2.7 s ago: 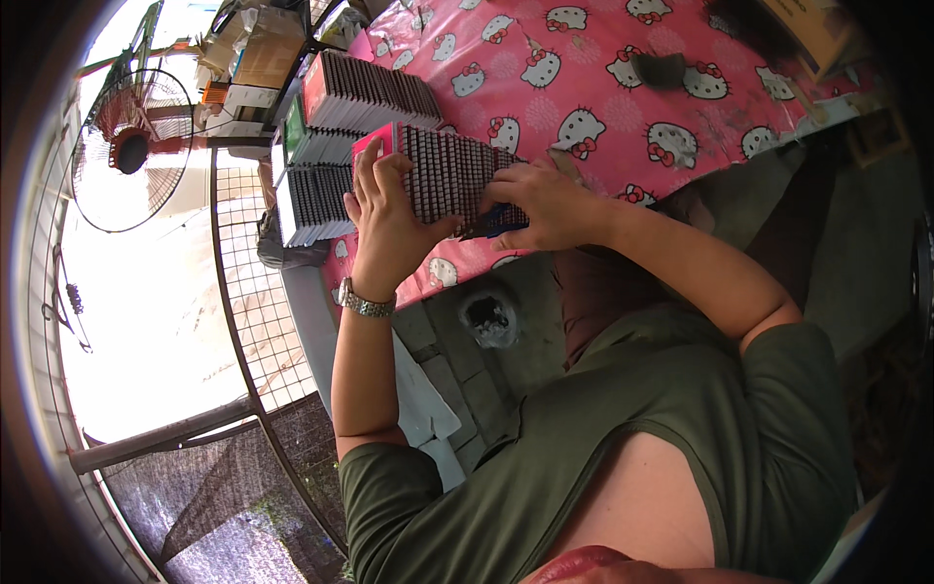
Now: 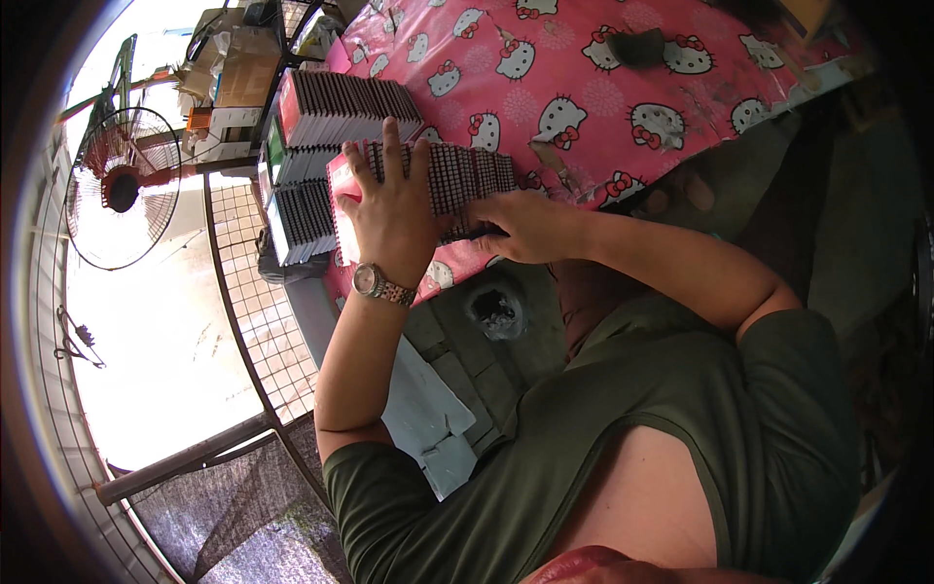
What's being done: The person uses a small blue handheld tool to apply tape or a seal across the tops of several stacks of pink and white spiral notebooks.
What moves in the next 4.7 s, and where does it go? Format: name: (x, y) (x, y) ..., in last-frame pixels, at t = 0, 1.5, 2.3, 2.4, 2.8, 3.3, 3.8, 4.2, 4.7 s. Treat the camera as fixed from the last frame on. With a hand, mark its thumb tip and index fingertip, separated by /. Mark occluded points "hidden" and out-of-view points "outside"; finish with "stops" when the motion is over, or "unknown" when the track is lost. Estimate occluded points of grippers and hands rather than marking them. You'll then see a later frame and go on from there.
blue-handled pliers: (479, 229) (484, 226) (489, 222) (494, 217) (495, 220) (498, 223) (502, 224) (510, 222) (502, 226)
left hand: (439, 222)/(421, 144) (447, 188)/(444, 146) (453, 192)/(446, 154) (454, 192)/(447, 153) (460, 197)/(449, 154) (465, 212)/(455, 151) (473, 197)/(459, 150) stops
right hand: (482, 252)/(470, 227) (495, 246)/(477, 215) (498, 242)/(484, 214) (497, 247)/(487, 222) (500, 241)/(488, 212) (506, 245)/(491, 213) (506, 243)/(496, 216) (506, 242)/(499, 218) (499, 246)/(497, 221)

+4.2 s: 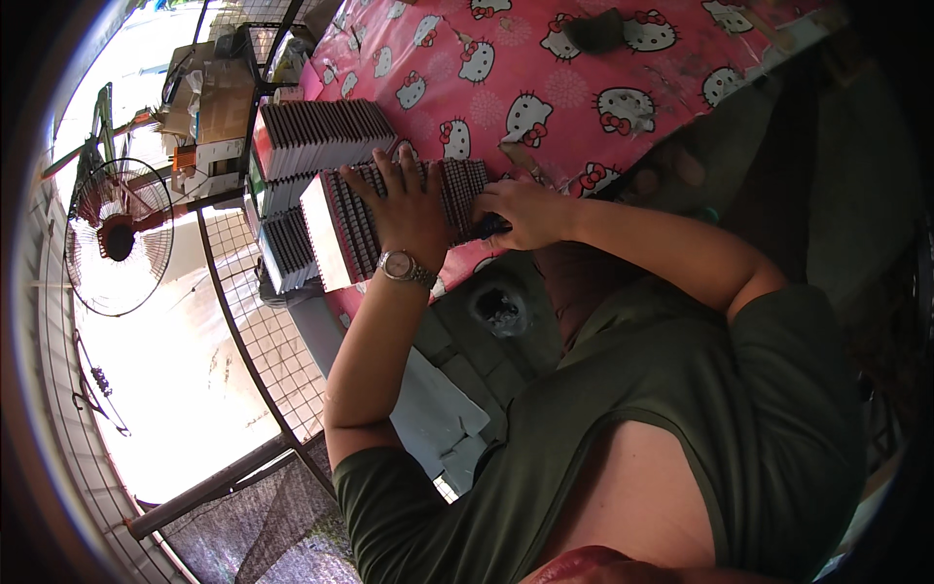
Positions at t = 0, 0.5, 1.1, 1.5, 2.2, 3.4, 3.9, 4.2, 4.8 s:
left hand: (447, 206)/(429, 163) (444, 209)/(428, 163) (449, 199)/(432, 160) (453, 201)/(436, 158) (465, 197)/(443, 155) (470, 194)/(448, 154) (478, 199)/(450, 153) (474, 196)/(451, 155) (479, 199)/(458, 157)
right hand: (487, 248)/(478, 223) (480, 253)/(477, 226) (497, 247)/(483, 219) (492, 252)/(484, 232) (501, 238)/(488, 213) stops

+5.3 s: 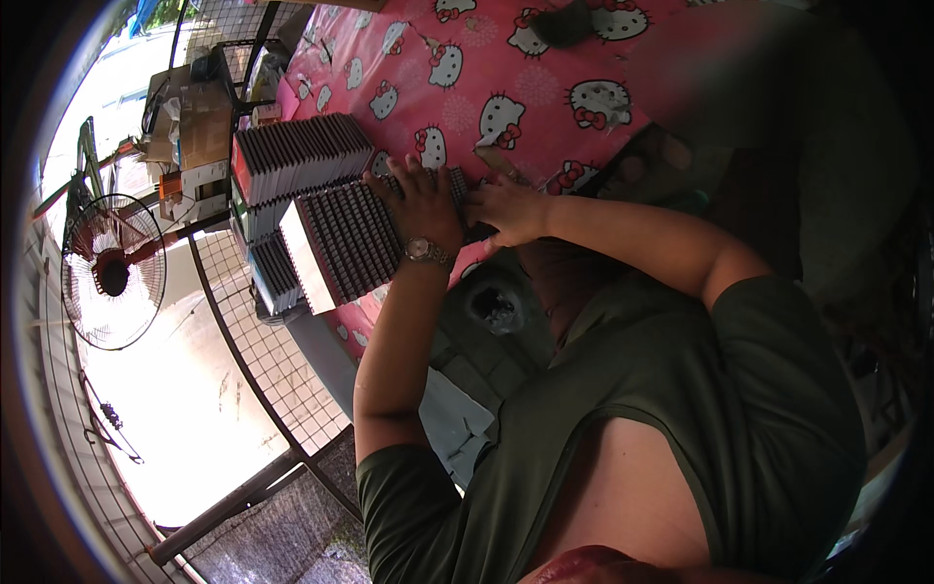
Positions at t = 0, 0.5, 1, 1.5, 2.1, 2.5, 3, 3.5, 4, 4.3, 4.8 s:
right hand: (491, 249)/(470, 222) (494, 245)/(471, 218) (485, 245)/(473, 227) (491, 248)/(474, 222) (488, 245)/(484, 230) (496, 242)/(476, 217) (488, 238)/(481, 214) (491, 241)/(481, 218) (494, 241)/(488, 214) (494, 235)/(489, 218) (500, 231)/(493, 212)

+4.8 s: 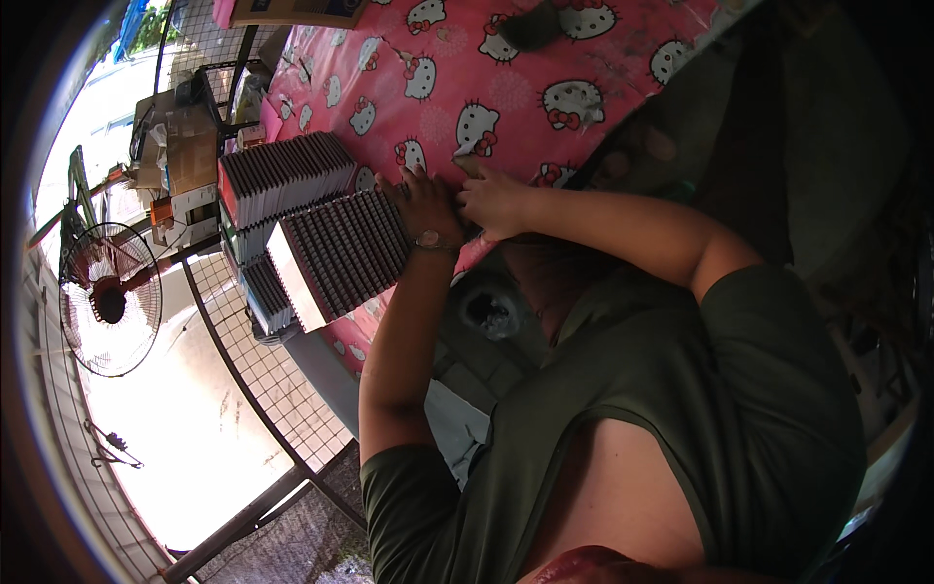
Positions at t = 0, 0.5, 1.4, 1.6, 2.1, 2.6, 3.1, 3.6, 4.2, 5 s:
blue-handled pliers: (471, 231) (473, 231) (475, 233) (475, 231) (475, 228) (473, 229) (479, 165) stops
stack of pink spiral notebooks: (353, 248) (356, 245) (354, 244) (355, 243) (355, 245) (354, 250) (370, 235) (358, 229) (317, 244) (312, 241)
left hand: (454, 205)/(431, 174) (453, 210)/(433, 172) (448, 198)/(432, 174) (452, 200)/(436, 176) (456, 196)/(435, 179) (452, 207)/(435, 182) (420, 295)/(438, 276) (374, 272)/(402, 240) (339, 280)/(354, 254) (441, 242)/(421, 241)
right hand: (486, 236)/(478, 218) (475, 239)/(476, 227) (488, 234)/(481, 224) (481, 234)/(484, 228) (489, 243)/(484, 220) (488, 241)/(481, 222) (425, 213)/(447, 184) (390, 208)/(408, 193) (338, 234)/(356, 216) unknown

